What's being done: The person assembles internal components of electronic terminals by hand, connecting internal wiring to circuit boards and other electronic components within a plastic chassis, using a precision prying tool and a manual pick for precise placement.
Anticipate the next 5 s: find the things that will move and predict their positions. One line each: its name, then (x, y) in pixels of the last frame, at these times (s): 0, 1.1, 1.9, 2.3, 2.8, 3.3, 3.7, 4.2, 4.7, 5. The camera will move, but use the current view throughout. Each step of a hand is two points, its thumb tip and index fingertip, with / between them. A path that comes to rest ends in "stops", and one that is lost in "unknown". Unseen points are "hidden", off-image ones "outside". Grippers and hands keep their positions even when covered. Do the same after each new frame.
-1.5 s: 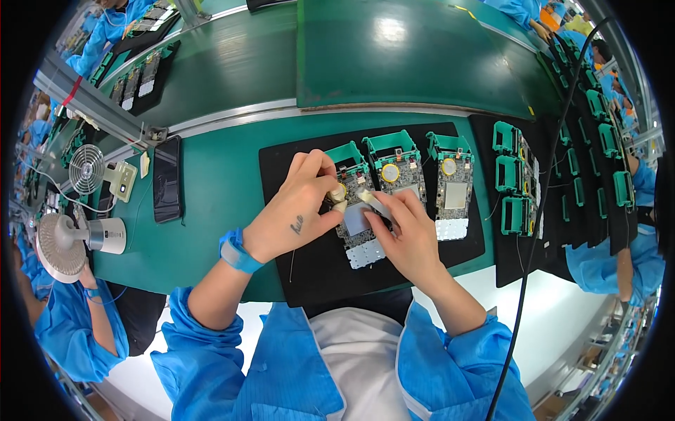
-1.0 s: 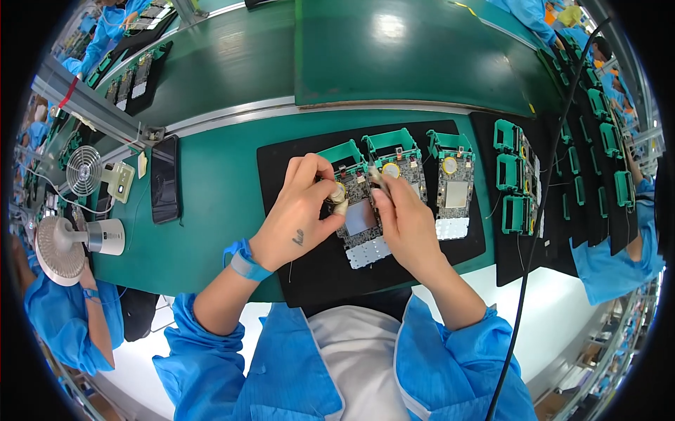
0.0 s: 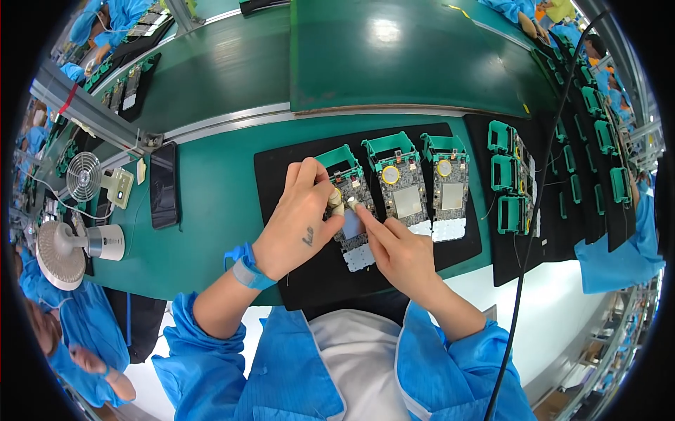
metal prying tool with taped tip: (355, 207) (434, 160) (422, 180) (385, 218) (407, 205) (392, 216) (381, 222) (430, 202) (466, 180) (458, 183)
circuit board with green chassis: (349, 208) (313, 188) stops
circuit board with green chassis: (400, 185) (406, 209) (386, 219) (378, 219) (383, 222) (382, 223) (381, 222) (364, 169) stops
left hand: (331, 218)/(329, 200) (359, 219)/(361, 201) (361, 218)/(362, 202) (356, 222)/(362, 208) (359, 229)/(360, 210) (357, 230)/(356, 213) (359, 233)/(356, 215) (379, 242)/(387, 207) (433, 200)/(446, 178) (434, 191)/(449, 176)
right hand: (372, 234)/(358, 208) (418, 171)/(417, 180) (406, 189)/(400, 197) (386, 220)/(384, 209) (413, 222)/(410, 200) (403, 239)/(397, 211) (397, 246)/(389, 219) (425, 221)/(434, 208) (464, 184)/(448, 190) (456, 190)/(441, 199)

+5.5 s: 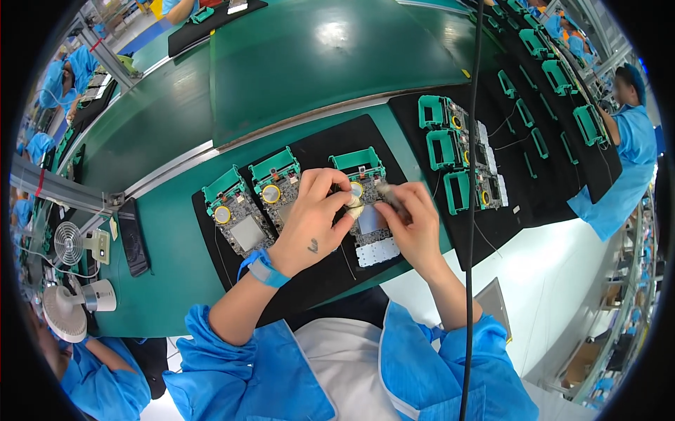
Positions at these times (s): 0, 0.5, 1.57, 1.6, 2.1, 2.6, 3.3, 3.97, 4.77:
metal prying tool with taped tip: (392, 199) (379, 199) (367, 203) (371, 203) (417, 173) (429, 141) (489, 238) (338, 201) (349, 204)
circuit board with green chassis: (237, 218) (237, 218) (237, 218) (237, 218) (237, 218) (217, 101) (242, 72) stops
circuit board with green chassis: (278, 189) (278, 189) (278, 189) (278, 189) (278, 189) (250, 68) (257, 49) stops
circuit board with green chassis: (366, 208) (367, 209) (362, 206) (364, 205) (359, 208) (296, 46) (285, 23) stops
black foam mat: (308, 218) (308, 218) (308, 218) (308, 218) (302, 230) (259, 88) (265, 73) stops
circuit board with green chassis: (475, 192) (475, 192) (475, 192) (475, 192) (475, 192) (485, 190) (424, 209) (314, 212) (297, 225)
circuit board with green chassis: (457, 151) (457, 151) (457, 151) (457, 151) (457, 151) (473, 154) (433, 165) (327, 184) (327, 184)
circuit board with green chassis: (446, 115) (446, 115) (446, 115) (446, 115) (446, 115) (456, 119) (437, 134) (401, 167) (401, 167)
black foam mat: (462, 179) (462, 179) (462, 179) (462, 179) (462, 179) (467, 168) (432, 199) (347, 219) (347, 219)
left hand: (347, 215)/(352, 202) (351, 214)/(348, 198) (350, 214)/(348, 195) (340, 218)/(336, 197) (218, 257)/(213, 244) (200, 120)/(213, 113) (387, 239)/(367, 208) (282, 224)/(290, 212) (288, 227)/(283, 203)
right hand: (379, 205)/(386, 190) (379, 201)/(378, 192) (378, 230)/(370, 207) (385, 225)/(382, 205) (399, 184)/(408, 192) (428, 149)/(437, 141) (482, 248)/(493, 260) (327, 213)/(342, 196) (342, 209)/(347, 199)

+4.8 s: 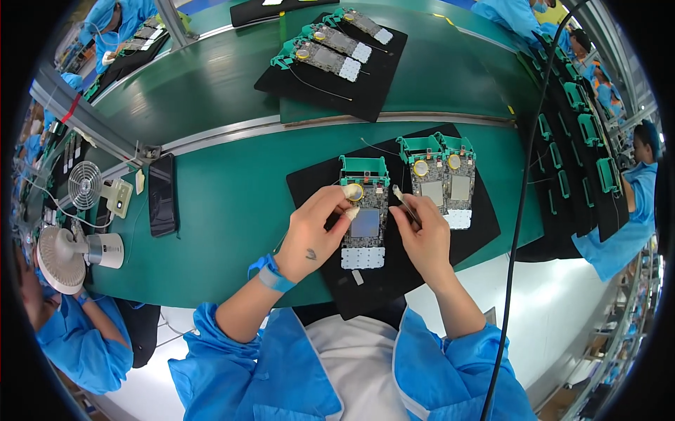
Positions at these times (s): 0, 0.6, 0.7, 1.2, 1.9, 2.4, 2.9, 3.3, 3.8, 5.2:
metal prying tool with taped tip: (405, 204) (374, 203) (374, 201) (384, 197) (368, 208) (413, 200) (433, 184) (442, 195) (405, 217) (411, 217)
circuit board with green chassis: (364, 213) (366, 211) (367, 211) (368, 212) (367, 213) (342, 195) (337, 187) stops
circuit board with green chassis: (426, 174) (426, 174) (426, 174) (426, 174) (426, 174) (408, 189) (434, 198) (437, 213) (421, 218) (413, 218)
left hand: (349, 215)/(353, 190) (345, 208)/(347, 194) (349, 209)/(349, 196) (350, 214)/(349, 199) (351, 216)/(352, 199) (364, 220)/(374, 201) (396, 198)/(406, 178) (393, 204)/(397, 189) (384, 220)/(392, 207) (388, 231)/(382, 215)
right hand: (399, 208)/(403, 200) (367, 205)/(373, 197) (370, 207)/(376, 198) (395, 223)/(390, 194) (383, 240)/(373, 213) (406, 198)/(420, 191) (430, 193)/(421, 207) (428, 204)/(417, 207) (408, 222)/(410, 209) (425, 242)/(414, 217)

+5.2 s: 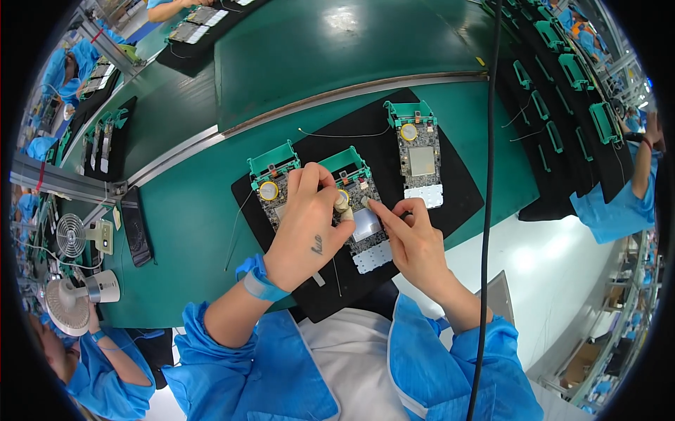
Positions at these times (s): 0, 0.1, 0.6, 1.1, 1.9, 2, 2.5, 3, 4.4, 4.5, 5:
metal prying tool with taped tip: (369, 204) (362, 209) (374, 214) (443, 145) (448, 162) (453, 165) (430, 182) (430, 174) (434, 174) (440, 168) (419, 188)
circuit board with green chassis: (358, 210) (357, 210) (355, 210) (358, 187) stops
circuit board with green chassis: (419, 155) (419, 155) (419, 155) (429, 156) (437, 175) (438, 180) (434, 184) (438, 183) (444, 182) stops
left hand: (342, 224)/(331, 209) (343, 224)/(331, 208) (340, 220)/(332, 204) (400, 179)/(405, 155) (417, 168)/(418, 148) (411, 171)/(408, 153) (412, 187)/(416, 171) (408, 183)/(408, 171) (404, 199)/(401, 180) stops
right hand: (391, 228)/(371, 204) (391, 232)/(368, 207) (386, 230)/(361, 204) (442, 149)/(428, 163) (441, 173)/(428, 184) (443, 172)/(431, 183) (425, 190)/(427, 176) (426, 182)/(433, 173) (433, 187)/(434, 172) (444, 188)/(443, 170) (440, 219)/(427, 190)

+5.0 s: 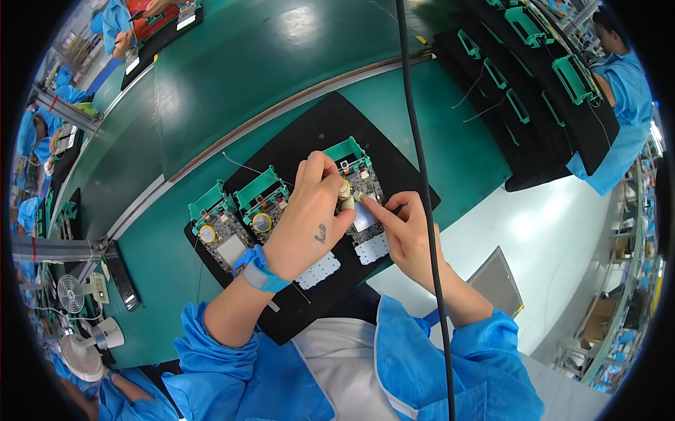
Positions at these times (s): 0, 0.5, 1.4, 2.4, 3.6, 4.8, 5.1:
metal prying tool with taped tip: (362, 198) (375, 185) (359, 195) (371, 53) (465, 177) (269, 218) (276, 218)
circuit board with green chassis: (218, 229) (218, 229) (218, 229) (212, 66) (173, 45) stops
circuit board with green chassis: (272, 216) (272, 216) (272, 216) (243, 62) (184, 51) stops
circuit board with green chassis: (359, 201) (361, 203) (349, 207) (290, 61) (195, 66) stops
black foam mat: (311, 217) (311, 217) (311, 217) (266, 69) (209, 66) stops
circuit board with green chassis: (575, 79) (575, 79) (575, 79) (575, 79) (470, 85) (265, 232) (276, 228)
circuit board with green chassis: (528, 27) (528, 27) (528, 27) (528, 27) (505, 51) (276, 199) (276, 199)
circuit board with green chassis: outside outside outside outside (527, 28) (333, 175) (333, 175)
black foam mat: (547, 56) (547, 56) (547, 56) (547, 56) (474, 97) (283, 226) (283, 226)
left hand: (345, 211)/(337, 196) (345, 208)/(337, 189) (336, 222)/(330, 197) (177, 183)/(174, 172) (408, 137)/(412, 117) (228, 252)/(228, 239) (223, 252)/(219, 239)
right hand: (392, 225)/(369, 199) (393, 215)/(375, 191) (382, 214)/(376, 194) (339, 53)/(343, 59) (443, 159)/(428, 181) (266, 233)/(269, 216) (266, 232)/(267, 216)

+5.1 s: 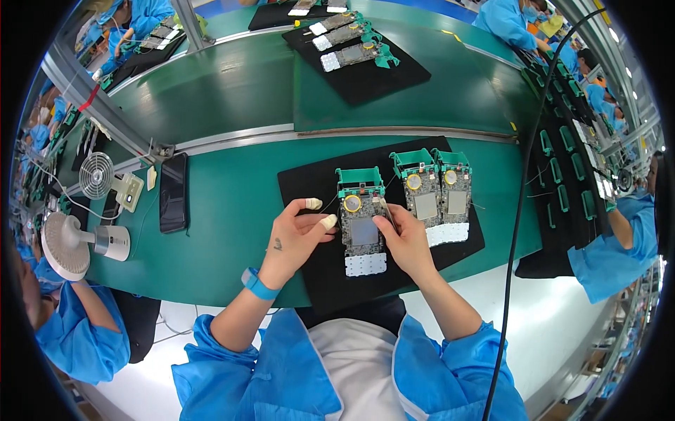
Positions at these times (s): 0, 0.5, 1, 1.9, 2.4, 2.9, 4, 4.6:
metal prying tool with taped tip: (386, 210) (386, 211) (388, 213) (388, 210) (368, 218) (363, 221) (383, 200) (361, 220)
left hand: (327, 219)/(322, 206) (326, 228)/(330, 218) (344, 221)/(353, 211) (346, 228)/(344, 214) stops
right hand: (375, 218)/(375, 206) (375, 219)/(374, 207) (372, 220)/(375, 205) (389, 222)/(388, 198) (379, 240)/(370, 216) (375, 248)/(363, 221) (379, 219)/(382, 196) (375, 244)/(362, 219)

